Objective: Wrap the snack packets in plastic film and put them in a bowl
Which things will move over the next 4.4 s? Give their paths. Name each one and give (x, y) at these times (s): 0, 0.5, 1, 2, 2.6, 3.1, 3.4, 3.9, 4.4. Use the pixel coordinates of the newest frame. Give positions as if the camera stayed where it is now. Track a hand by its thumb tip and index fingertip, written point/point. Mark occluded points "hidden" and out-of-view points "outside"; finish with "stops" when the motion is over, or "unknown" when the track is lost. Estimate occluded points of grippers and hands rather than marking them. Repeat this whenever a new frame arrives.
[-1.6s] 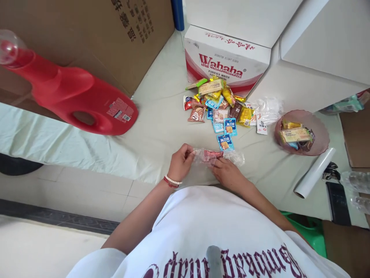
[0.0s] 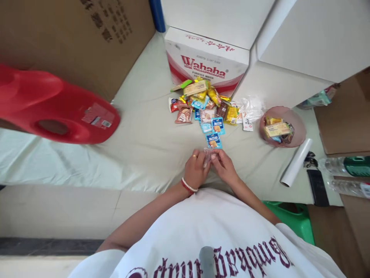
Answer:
red snack packet: (208, 157) (252, 145) (275, 117) stops
clear plastic film sheet: (208, 156) (253, 144) (276, 117) stops
clear plastic film sheet: hidden hidden hidden (223, 152) (212, 163) (221, 157) (213, 155) stops
left hand: (211, 161)/(208, 157) (209, 167)/(208, 159) (179, 174)/(177, 170) (209, 165)/(209, 163) (218, 169)/(212, 171) (212, 167)/(206, 167) (215, 171)/(211, 173) (214, 173)/(213, 175) (215, 167)/(212, 168)
right hand: (212, 156)/(209, 153) (258, 148)/(256, 144) (280, 114)/(282, 117) (227, 154)/(228, 153) (217, 166)/(215, 163) (236, 154)/(236, 153) (213, 166)/(213, 162) (217, 163)/(217, 167) (216, 165)/(217, 169)

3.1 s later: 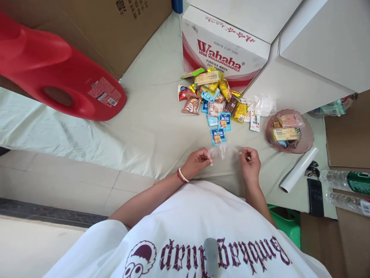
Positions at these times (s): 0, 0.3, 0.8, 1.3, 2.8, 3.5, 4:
clear plastic film sheet: (224, 153) (217, 149) (220, 150) (220, 150) (214, 153) (216, 159) (220, 153)
left hand: (214, 161)/(207, 161) (216, 166)/(212, 168) (215, 167)/(214, 169) (218, 162)/(214, 162) (207, 137)/(205, 141) (205, 139)/(207, 144) (215, 147)/(217, 151)
right hand: (239, 152)/(240, 151) (215, 161)/(216, 156) (219, 158)/(219, 162) (219, 160)/(219, 164) (226, 161)/(232, 155) (233, 149)/(233, 152) (224, 159)/(229, 149)

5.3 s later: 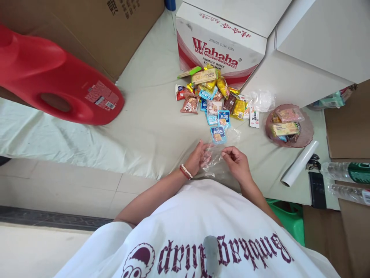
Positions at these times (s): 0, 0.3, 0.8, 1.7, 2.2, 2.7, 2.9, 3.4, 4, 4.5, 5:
clear plastic film sheet: (217, 154) (217, 155) (219, 158) (215, 157) (228, 154) (221, 158) stops
bunch of blue biscuit packets: (219, 125) (219, 125) (219, 125) (219, 125) (219, 125) (219, 125) (219, 125) (226, 120) (211, 125) (213, 116) (229, 118)
left hand: (204, 138)/(215, 147) (211, 153)/(208, 155) (218, 158)/(215, 158) (186, 151)/(191, 148) (211, 158)/(210, 141) (208, 159)/(203, 138) (209, 164)/(204, 142) (208, 167)/(204, 146) stops
right hand: (224, 153)/(224, 153) (220, 153)/(220, 154) (218, 154)/(217, 155) (245, 159)/(244, 161) (259, 165)/(258, 167) (264, 165)/(264, 165) (243, 135)/(242, 135) (225, 118)/(225, 119) (213, 123)/(216, 120) (213, 121)/(216, 113) (228, 124)/(229, 110)

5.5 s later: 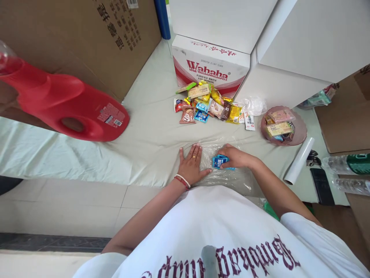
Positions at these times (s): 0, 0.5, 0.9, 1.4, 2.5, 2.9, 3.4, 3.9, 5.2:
clear plastic film sheet: (223, 164) (223, 164) (223, 164) (221, 166) (215, 158) (222, 160) (223, 161) (225, 161) (227, 163)
left hand: (211, 168)/(202, 147) (206, 164)/(201, 147) (196, 173)/(209, 165) (197, 171)/(200, 173) (198, 154)/(196, 154) (200, 151)/(199, 154) (202, 158)/(201, 159) (219, 165)/(217, 156) (226, 163)/(223, 162)
right hand: (221, 168)/(218, 161) (222, 167)/(212, 158) (233, 179)/(226, 162) (247, 178)/(241, 178) (219, 156)/(215, 158) (223, 171)/(212, 166) (223, 171)/(213, 166) (235, 163)/(235, 154) (236, 161)/(231, 160)

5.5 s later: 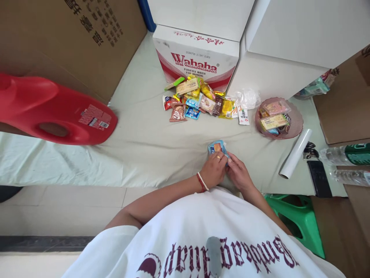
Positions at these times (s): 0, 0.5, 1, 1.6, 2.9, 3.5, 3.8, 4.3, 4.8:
clear plastic film sheet: (218, 150) (251, 144) (279, 127) stops
bunch of blue biscuit packets: (218, 150) (250, 144) (279, 127) stops
clear plastic film sheet: hidden hidden hidden hidden (243, 103) (217, 153) (214, 159) (219, 160) (214, 155)
left hand: (224, 167)/(228, 165) (183, 158)/(180, 154) (166, 170)/(168, 167) (169, 171)/(172, 168) (167, 169)/(171, 167) (213, 158)/(211, 159) (212, 162)/(209, 166) (212, 160)/(208, 153) (213, 154)/(209, 158)
right hand: (230, 158)/(223, 152) (260, 147)/(260, 141) (283, 118)/(279, 119) (289, 127)/(288, 124) (243, 110)/(246, 114) (224, 157)/(227, 159) (216, 166)/(218, 152) (223, 156)/(222, 158) (219, 154)/(222, 155)

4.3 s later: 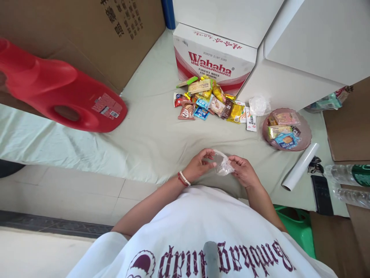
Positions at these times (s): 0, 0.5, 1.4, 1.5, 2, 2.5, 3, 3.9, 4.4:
clear plastic film sheet: (223, 164) (219, 157) (210, 146) (214, 152) (217, 154) (219, 153) (214, 153) (206, 162) (218, 150)
left hand: (217, 162)/(213, 155) (218, 157)/(213, 160) (211, 153)/(212, 154) (214, 157)/(215, 155) (197, 160)/(196, 161) (225, 160)/(224, 158) (221, 157)/(220, 159) (194, 143)/(191, 138) (222, 155)/(219, 157)
right hand: (228, 160)/(226, 162) (224, 157)/(227, 158) (226, 160)/(227, 152) (230, 153)/(230, 150) (235, 148)/(237, 151) (236, 149)/(240, 154) (233, 154)/(231, 158) (228, 152)/(226, 159) (227, 153)/(225, 160)

